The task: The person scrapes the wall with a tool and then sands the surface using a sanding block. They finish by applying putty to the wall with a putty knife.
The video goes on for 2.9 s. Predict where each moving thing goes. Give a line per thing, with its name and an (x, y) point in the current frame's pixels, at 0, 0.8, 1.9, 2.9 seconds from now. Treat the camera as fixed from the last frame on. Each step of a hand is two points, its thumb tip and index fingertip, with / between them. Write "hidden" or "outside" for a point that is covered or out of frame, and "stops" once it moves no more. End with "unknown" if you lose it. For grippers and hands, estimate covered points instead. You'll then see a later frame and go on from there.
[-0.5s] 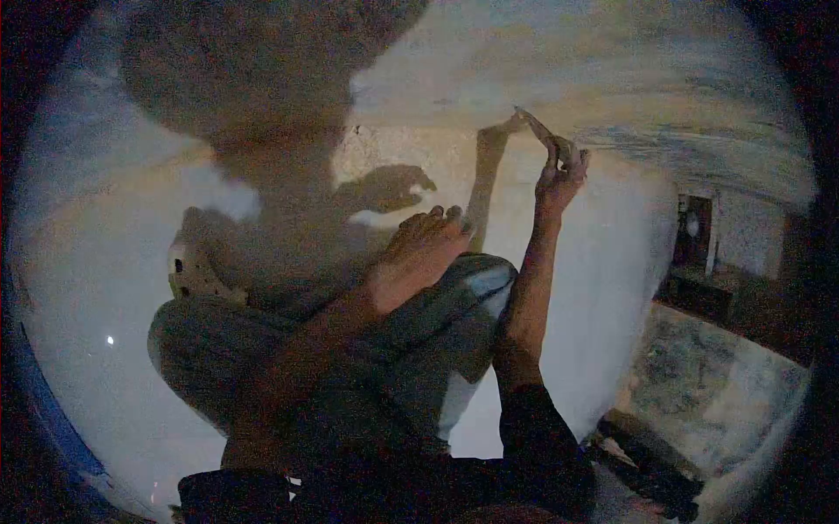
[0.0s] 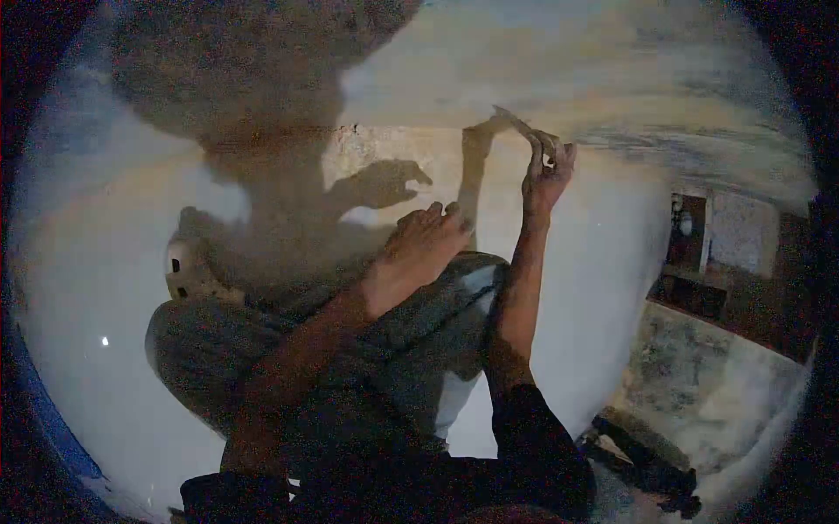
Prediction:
thin metal scraper blade: (520, 126) (537, 127) (526, 124) (468, 112)
right hand: (535, 137)/(536, 132) (550, 140)/(557, 136) (542, 136)/(543, 132) (497, 134)/(500, 125)

